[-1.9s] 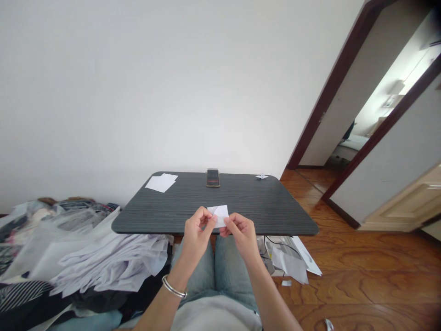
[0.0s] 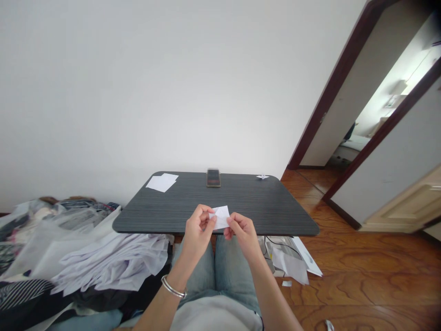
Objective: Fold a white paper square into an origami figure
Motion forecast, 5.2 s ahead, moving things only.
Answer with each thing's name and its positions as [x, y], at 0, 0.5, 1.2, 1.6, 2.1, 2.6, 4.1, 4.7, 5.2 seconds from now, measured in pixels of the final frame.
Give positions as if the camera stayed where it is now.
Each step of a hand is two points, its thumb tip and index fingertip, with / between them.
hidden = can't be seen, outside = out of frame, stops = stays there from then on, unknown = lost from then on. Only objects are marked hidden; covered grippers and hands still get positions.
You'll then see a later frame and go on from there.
left hand: [218, 217]/[213, 215] [216, 216]/[212, 214] [216, 216]/[212, 214] [216, 216]/[214, 222] [216, 218]/[214, 224] [215, 217]/[212, 224] [219, 218]/[213, 214] stops

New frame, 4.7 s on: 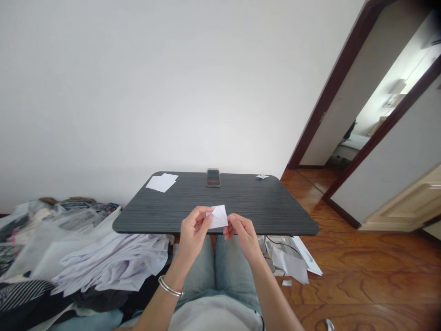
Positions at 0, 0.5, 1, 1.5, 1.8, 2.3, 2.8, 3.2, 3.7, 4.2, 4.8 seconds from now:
left hand: [214, 215]/[213, 212] [212, 215]/[212, 213] [213, 217]/[212, 214] [214, 218]/[214, 212] [217, 222]/[218, 214] [214, 219]/[217, 218] [213, 218]/[217, 221] [214, 223]/[218, 217] [219, 224]/[222, 215] [219, 222]/[215, 221] [216, 220]/[214, 226]
right hand: [230, 215]/[226, 231] [234, 219]/[228, 233] [227, 226]/[228, 233] [226, 224]/[228, 231] [224, 225]/[226, 231] [225, 225]/[226, 228] [226, 224]/[227, 229] [230, 221]/[231, 229] [232, 218]/[233, 228] [231, 216]/[231, 225] [229, 219]/[229, 212]

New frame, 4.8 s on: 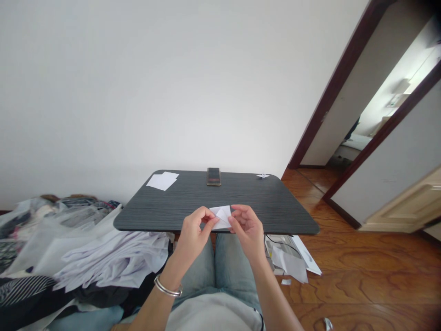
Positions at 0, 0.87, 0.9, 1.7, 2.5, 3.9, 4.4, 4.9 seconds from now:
folded white paper square: [221, 217] [219, 228] [219, 228] [223, 218] stops
left hand: [216, 218]/[215, 224] [215, 219]/[217, 225] [215, 219]/[217, 225] [220, 222]/[217, 207] [221, 222]/[222, 215] stops
right hand: [229, 217]/[229, 211] [222, 230]/[224, 232] [222, 231]/[224, 233] [224, 225]/[226, 228] [226, 215]/[228, 220] [224, 216]/[229, 223] [225, 214]/[231, 218] [227, 213]/[228, 222]

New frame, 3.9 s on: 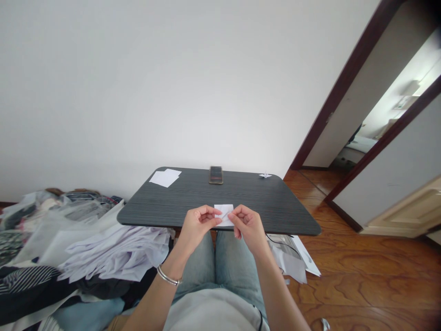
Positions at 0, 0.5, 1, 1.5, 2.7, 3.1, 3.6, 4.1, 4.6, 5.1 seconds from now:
folded white paper square: [224, 215] [225, 214] [225, 212] [226, 211] [226, 209] [230, 208] stops
left hand: [225, 221]/[221, 215] [226, 221]/[222, 215] [225, 219]/[222, 214] [226, 218]/[222, 213] [225, 216]/[222, 209] [216, 211]/[217, 200] [229, 217]/[226, 227] [228, 219]/[228, 226] [232, 214]/[225, 221] [229, 213]/[227, 220]
right hand: [228, 213]/[232, 220] [228, 212]/[234, 216] [230, 210]/[231, 220] [230, 209]/[230, 219] [231, 211]/[232, 219] [236, 208]/[237, 217] [238, 209]/[239, 218] [239, 208]/[240, 217] [236, 210]/[237, 220] [239, 209]/[239, 220]

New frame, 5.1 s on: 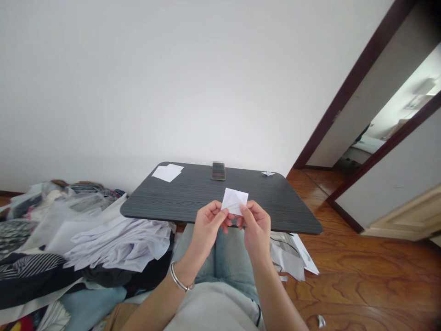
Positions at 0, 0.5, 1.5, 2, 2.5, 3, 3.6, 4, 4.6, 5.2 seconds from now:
folded white paper square: [234, 202] [235, 203] [230, 208] [230, 215] stops
left hand: [232, 209]/[230, 216] [231, 210]/[228, 215] [226, 205]/[225, 210] [227, 207]/[226, 212] [222, 206]/[224, 210] [221, 205]/[224, 210] [226, 207]/[227, 210] [226, 205]/[228, 209] [227, 205]/[226, 208] [224, 200]/[222, 212]
right hand: [242, 205]/[242, 216] [241, 202]/[244, 214] [235, 209]/[234, 207] [234, 213]/[235, 213] [233, 217]/[232, 218] [235, 217]/[232, 220] [236, 213]/[236, 215] [232, 213]/[236, 212] stops

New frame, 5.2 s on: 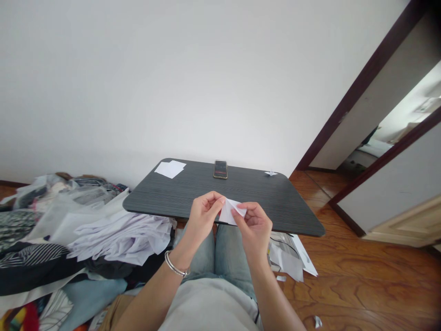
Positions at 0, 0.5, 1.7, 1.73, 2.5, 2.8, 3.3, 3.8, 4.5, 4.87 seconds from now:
folded white paper square: [231, 211] [231, 212] [231, 211] [230, 211] [227, 203] [228, 205] [228, 206] stops
right hand: [233, 210]/[237, 210] [234, 211]/[236, 212] [233, 212]/[233, 217] [233, 212]/[233, 216] [235, 207]/[232, 210] [233, 205]/[233, 211] [232, 206]/[233, 213] [233, 205]/[239, 205] [229, 204]/[228, 209] [230, 205]/[229, 211]

